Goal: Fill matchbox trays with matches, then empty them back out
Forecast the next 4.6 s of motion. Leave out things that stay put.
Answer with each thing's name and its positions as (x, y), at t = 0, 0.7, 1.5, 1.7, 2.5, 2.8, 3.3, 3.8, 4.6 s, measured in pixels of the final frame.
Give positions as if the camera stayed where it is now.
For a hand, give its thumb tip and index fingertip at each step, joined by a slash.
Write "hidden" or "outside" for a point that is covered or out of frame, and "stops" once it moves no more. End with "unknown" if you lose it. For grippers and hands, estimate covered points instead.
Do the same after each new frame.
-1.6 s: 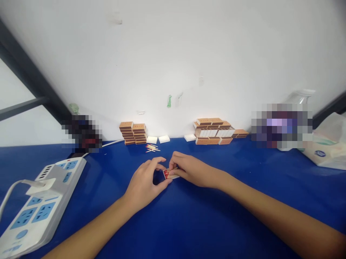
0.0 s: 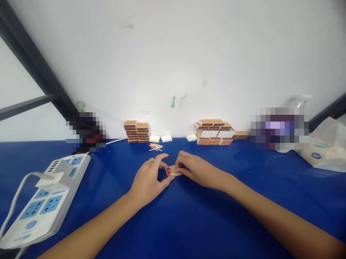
white matchbox tray: (173, 171) (174, 172) (173, 174) (174, 175) (173, 171) (174, 172) (172, 169) (174, 170) (172, 160)
brown matchbox sleeve: (240, 133) (240, 133) (240, 133) (240, 133) (240, 133) (240, 133) (239, 134) (242, 131) (185, 157)
left hand: (172, 177)/(170, 158) (171, 177)/(166, 166) (173, 179)/(169, 165) (174, 178)/(170, 165) (170, 176)/(165, 170) (170, 177)/(166, 170) (168, 173)/(166, 164) (171, 175)/(170, 164) (170, 168)/(165, 156)
right hand: (177, 169)/(179, 172) (158, 144)/(158, 144) (174, 171)/(175, 173) (175, 172)/(176, 174) (160, 150)/(160, 149) (195, 141)/(196, 143) (244, 132)/(248, 132) (247, 132)/(249, 133) (187, 156)/(193, 162)

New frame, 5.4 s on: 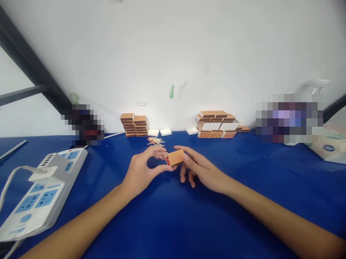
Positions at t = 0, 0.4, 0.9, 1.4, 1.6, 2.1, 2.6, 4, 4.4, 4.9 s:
brown matchbox sleeve: (176, 157) (172, 159) (140, 115) stops
white matchbox tray: (154, 132) (154, 132) (154, 132) (154, 132) (154, 132) (153, 134) (161, 164) (164, 162) stops
red-tipped matchstick: hidden hidden hidden hidden hidden hidden (158, 152) (166, 148) (164, 154) (170, 162)
left hand: (174, 170)/(167, 152) (171, 166)/(167, 150) (157, 155)/(157, 151) (160, 162)/(162, 163) (163, 166)/(165, 168) (162, 165)/(164, 166) (168, 168)/(161, 158) (164, 167)/(163, 151) (166, 166)/(157, 158) (167, 169)/(163, 151)
right hand: (181, 157)/(172, 149) (176, 164)/(171, 152) (140, 120)/(143, 114) (149, 125)/(149, 122) (156, 152)/(155, 143) (155, 135)/(156, 136) (162, 158)/(162, 159) (170, 146)/(173, 147) (167, 157)/(172, 158) (170, 165)/(171, 164)

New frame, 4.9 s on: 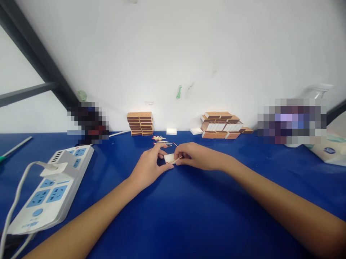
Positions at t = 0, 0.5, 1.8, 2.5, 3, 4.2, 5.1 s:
white matchbox tray: (170, 158) (171, 158) (174, 163) (177, 163) (186, 176) (167, 157) (172, 162)
left hand: (173, 166)/(169, 148) (172, 164)/(170, 148) (174, 169)/(176, 150) (176, 169)/(176, 149) (184, 181)/(185, 167) (168, 161)/(165, 145) (172, 167)/(170, 152)
right hand: (177, 162)/(178, 162) (174, 156)/(175, 159) (174, 167)/(176, 168) (175, 147)/(176, 149) (170, 146)/(172, 146) (174, 156)/(172, 157) (162, 145)/(161, 142)

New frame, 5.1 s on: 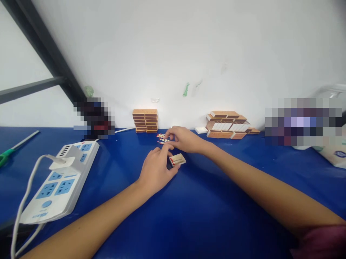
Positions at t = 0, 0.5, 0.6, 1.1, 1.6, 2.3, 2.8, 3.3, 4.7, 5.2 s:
white matchbox tray: (177, 160) (178, 160) (179, 160) (178, 160) (179, 158) (179, 159) (183, 160) (183, 162) (196, 152) (198, 156)
left hand: (177, 165)/(175, 151) (176, 165)/(176, 148) (177, 165)/(177, 147) (178, 164)/(175, 141) (177, 164)/(176, 142) (176, 164)/(177, 143) (181, 165)/(180, 144) (181, 168)/(181, 146) (194, 159)/(193, 140) (197, 161)/(196, 154)
right hand: (167, 143)/(166, 140) (165, 144)/(164, 142) (166, 145)/(165, 146) (179, 155)/(182, 157) (181, 150)/(184, 153) (187, 149)/(189, 152) (187, 158)/(188, 161) (168, 138)/(170, 138) (204, 140)/(202, 142) (167, 138)/(168, 137)

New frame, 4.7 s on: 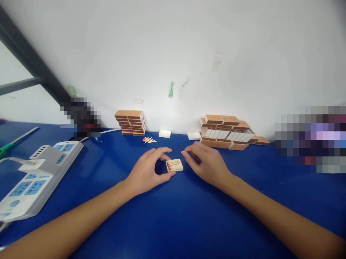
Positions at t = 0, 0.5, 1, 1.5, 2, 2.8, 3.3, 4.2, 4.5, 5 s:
white matchbox tray: (175, 165) (175, 170) (171, 166) (174, 169) (171, 164) (173, 169) (172, 167) (176, 174) (180, 180) (174, 173)
left hand: (172, 172)/(172, 151) (173, 176)/(173, 168) (170, 171)/(160, 163) (171, 175)/(162, 168) (169, 169)/(159, 163) (171, 175)/(162, 169) (171, 173)/(159, 167) (175, 182)/(164, 181) (177, 188)/(167, 185) (173, 179)/(161, 170)
right hand: (185, 152)/(185, 154) (150, 144)/(152, 143) (176, 165)/(179, 167) (146, 145)/(149, 142) (166, 145)/(169, 147) (147, 144)/(150, 146) (178, 159)/(181, 162) (154, 150)/(157, 152) (150, 157)/(152, 156) (177, 167)/(179, 170)

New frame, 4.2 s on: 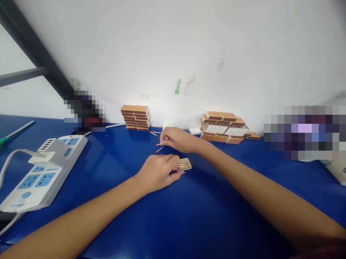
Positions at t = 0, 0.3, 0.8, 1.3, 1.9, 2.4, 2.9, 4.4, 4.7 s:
white matchbox tray: (184, 165) (187, 170) (181, 164) (182, 164) (178, 160) (178, 160) (179, 160) (180, 152) (180, 153)
brown matchbox sleeve: (252, 135) (252, 135) (252, 135) (252, 135) (252, 135) (252, 135) (252, 135) (195, 150) (195, 150)
left hand: (182, 172)/(173, 171) (185, 177)/(176, 175) (180, 169)/(170, 161) (180, 169)/(172, 161) (177, 165)/(166, 156) (178, 166)/(166, 158) (177, 165)/(165, 157) (179, 160)/(168, 157) (179, 159)/(166, 156)
right hand: (161, 144)/(163, 145) (157, 151)/(159, 150) (184, 158)/(186, 161) (153, 135)/(157, 132) (178, 155)/(180, 158) (156, 135)/(158, 135) (185, 154)/(188, 157) (200, 148)/(203, 150) (201, 149)/(204, 150)

